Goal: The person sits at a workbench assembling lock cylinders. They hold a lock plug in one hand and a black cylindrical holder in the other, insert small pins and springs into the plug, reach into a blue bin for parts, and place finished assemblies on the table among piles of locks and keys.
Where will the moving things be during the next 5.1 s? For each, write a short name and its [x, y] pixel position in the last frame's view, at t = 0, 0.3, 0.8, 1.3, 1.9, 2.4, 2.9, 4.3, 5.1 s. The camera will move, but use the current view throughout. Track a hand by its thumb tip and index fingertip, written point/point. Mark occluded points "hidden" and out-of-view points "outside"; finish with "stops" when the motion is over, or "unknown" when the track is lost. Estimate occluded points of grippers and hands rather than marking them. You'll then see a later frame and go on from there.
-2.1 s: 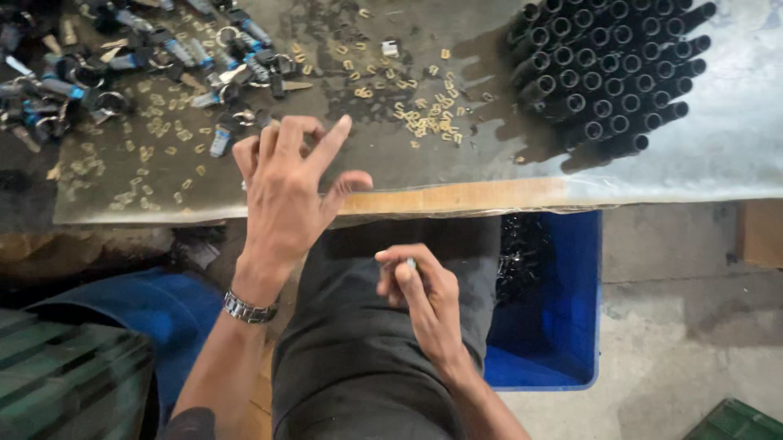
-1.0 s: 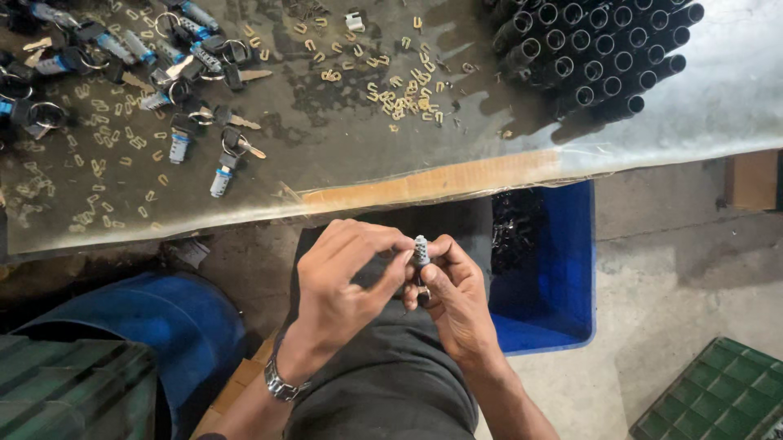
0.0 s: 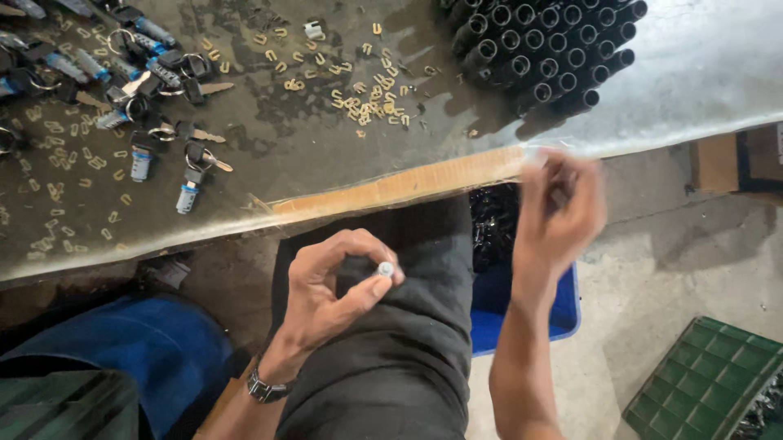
lock plug with keys: [384, 270] [373, 269] [393, 235] [411, 260] [419, 278] hidden hidden hidden hidden
lock plug with keys: [192, 182] [192, 182] [192, 182] [192, 182] [192, 182] [187, 187] [398, 255] [399, 258] [400, 262]
black cylindrical lock housing: [536, 97] [536, 97] [492, 219] [450, 260] [432, 278] hidden hidden hidden hidden
left hand: [384, 280]/[382, 264] [381, 275]/[379, 264] [376, 246]/[401, 227] [400, 266]/[406, 270] [410, 289]/[420, 277] [205, 205]/[176, 188] [293, 178]/[302, 163] [345, 263]/[341, 253] [378, 258]/[376, 251]
right hand: [519, 162]/[530, 163] [516, 102]/[554, 102] [501, 224]/[514, 203] [470, 246]/[460, 249] [439, 252]/[438, 271] [498, 243]/[505, 236] [378, 251]/[372, 251] [394, 269]/[394, 260] [405, 265]/[392, 253]

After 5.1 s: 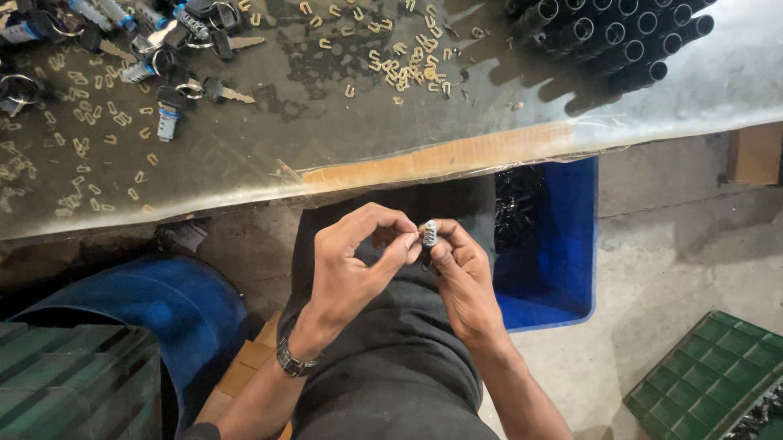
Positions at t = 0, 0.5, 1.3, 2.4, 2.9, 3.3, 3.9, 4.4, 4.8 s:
lock plug with keys: [428, 240] [425, 244] [430, 248] [418, 222] [411, 252] [406, 230] [417, 247] [433, 254] [441, 265]
black cylindrical lock housing: [645, 76] [645, 76] [645, 76] [609, 178] [458, 249] [472, 253] [470, 253] [470, 255] [454, 270]
left hand: [409, 234]/[407, 227] [414, 236]/[413, 228] [417, 247]/[415, 233] [407, 230]/[427, 210] [416, 274]/[421, 246] [402, 237]/[423, 211] [415, 245]/[422, 249] [419, 258]/[415, 250] [425, 284]/[442, 261]
right hand: [434, 243]/[420, 229] [435, 247]/[426, 248] [433, 254]/[430, 253] [602, 190]/[621, 179] [466, 260]/[459, 238] [496, 255]/[470, 242] [490, 248]/[474, 245] [477, 243]/[469, 249] [458, 243]/[457, 266]

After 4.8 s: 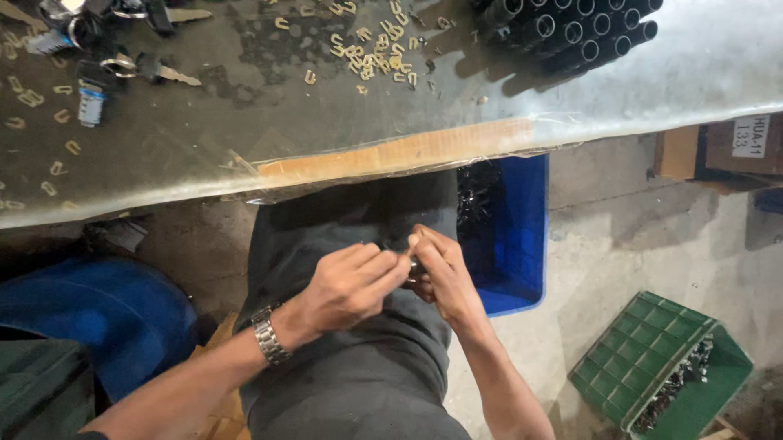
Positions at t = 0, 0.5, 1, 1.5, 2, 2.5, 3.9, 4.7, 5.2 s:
lock plug with keys: [92, 94] [92, 94] [92, 94] [92, 94] [86, 105] [341, 223] [398, 224] [390, 233] [393, 248]
left hand: [392, 280]/[409, 257] [380, 327]/[375, 318] [382, 313]/[381, 305] [368, 295]/[370, 286] [145, 124]/[113, 109] [320, 229]/[316, 197] [365, 229]/[367, 216] [381, 232]/[382, 220] [389, 257]/[396, 238]
right hand: [423, 237]/[423, 260] [474, 233]/[451, 226] [306, 316]/[277, 276] [310, 327]/[294, 283] [371, 264]/[376, 224] [334, 248]/[353, 210] [414, 220]/[392, 217] [396, 238]/[389, 240] [421, 246]/[417, 231]

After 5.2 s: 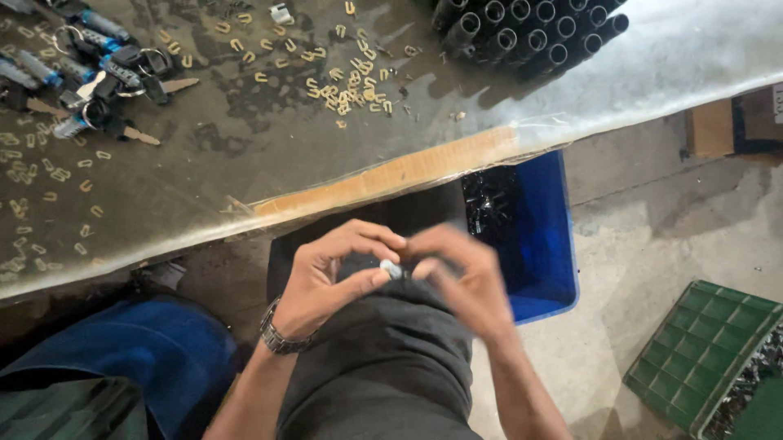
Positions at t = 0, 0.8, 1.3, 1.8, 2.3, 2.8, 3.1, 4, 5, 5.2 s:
lock plug with keys: [390, 269] [394, 268] [283, 183] [389, 212] [451, 241] [418, 258] [413, 261] [411, 261] stops
left hand: [385, 279]/[390, 260] [384, 272]/[371, 256] [283, 201]/[267, 204] [369, 220]/[360, 204] [420, 199]/[413, 141] [396, 259]/[402, 242] [403, 261]/[406, 248] [401, 270]/[393, 257] [355, 146]/[382, 118] [335, 157]/[356, 129]
right hand: [419, 264]/[413, 250] [392, 275]/[394, 260] [377, 202]/[320, 174] [394, 217]/[383, 193] [446, 250]/[443, 236] [411, 272]/[422, 263] [403, 274]/[416, 268] [403, 276]/[415, 269] [403, 273]/[408, 263] [404, 268]/[410, 259]

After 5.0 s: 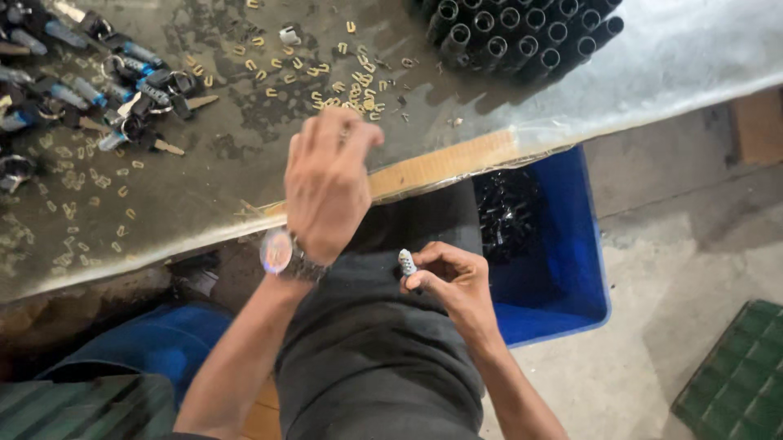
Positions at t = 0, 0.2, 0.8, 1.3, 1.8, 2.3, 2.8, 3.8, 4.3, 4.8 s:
lock plug with keys: [407, 265] [410, 261] [407, 258] [411, 259] [402, 260] [402, 261] [395, 267] [341, 250] [358, 257] [382, 261]
black cylindrical lock housing: [489, 53] [489, 53] [489, 53] [489, 53] [489, 53] [489, 53] [489, 53] [502, 67] [421, 230] [411, 259]
left hand: [354, 152]/[377, 124] [336, 163]/[353, 135] [387, 212]/[374, 161] [376, 260]/[380, 244] [374, 262]/[373, 240] [375, 270]/[368, 263] [377, 271]/[375, 246] [348, 258]/[353, 243] [348, 262]/[363, 260] [366, 268]/[366, 260]
right hand: [407, 276]/[412, 267] [409, 271]/[414, 263] [407, 267]/[410, 259] [414, 267]/[412, 261] [402, 272]/[404, 265] [400, 271]/[405, 264] [399, 279]/[404, 269] [489, 78]/[512, 60] [444, 229]/[433, 204] [425, 236]/[427, 246]

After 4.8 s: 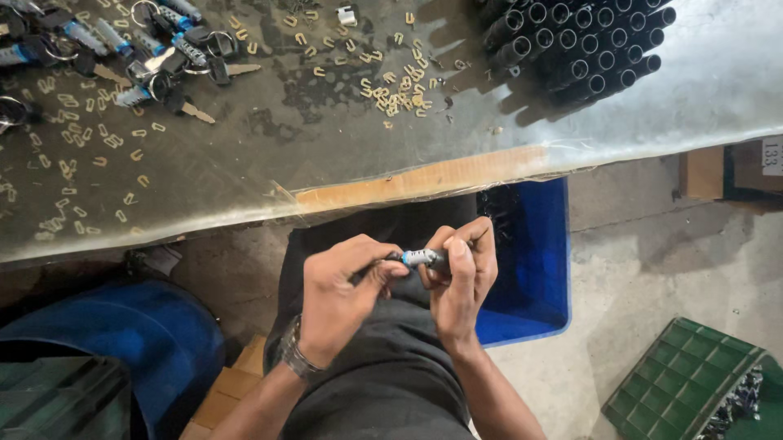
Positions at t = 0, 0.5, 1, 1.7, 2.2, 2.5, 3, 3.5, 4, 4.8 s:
lock plug with keys: [412, 258] [421, 269] [425, 268] [414, 263] [353, 227] [350, 208] [355, 154] [350, 147] [350, 147] [385, 246]
black cylindrical lock housing: [444, 259] [451, 267] [461, 271] [456, 269] [457, 170] [457, 145] [472, 166] [452, 147] [443, 147] [430, 148]
small brass U-shaped clip: hidden hidden hidden hidden hidden [408, 150] [408, 150] [372, 179] [331, 212] [342, 245]
left hand: [397, 264]/[398, 256] [405, 281]/[407, 273] [419, 274]/[420, 282] [403, 273]/[409, 284] [341, 244]/[352, 247] [339, 223]/[346, 222] [371, 171]/[359, 133] [394, 214]/[395, 197] [322, 223]/[318, 205] [326, 255]/[323, 236]
right hand: [460, 238]/[458, 248] [454, 240]/[455, 259] [484, 238]/[469, 255] [486, 243]/[457, 251] [432, 153]/[434, 155] [430, 132]/[439, 130] [489, 172]/[471, 140] [439, 160]/[456, 134] [371, 173]/[374, 136] [389, 255]/[390, 239]

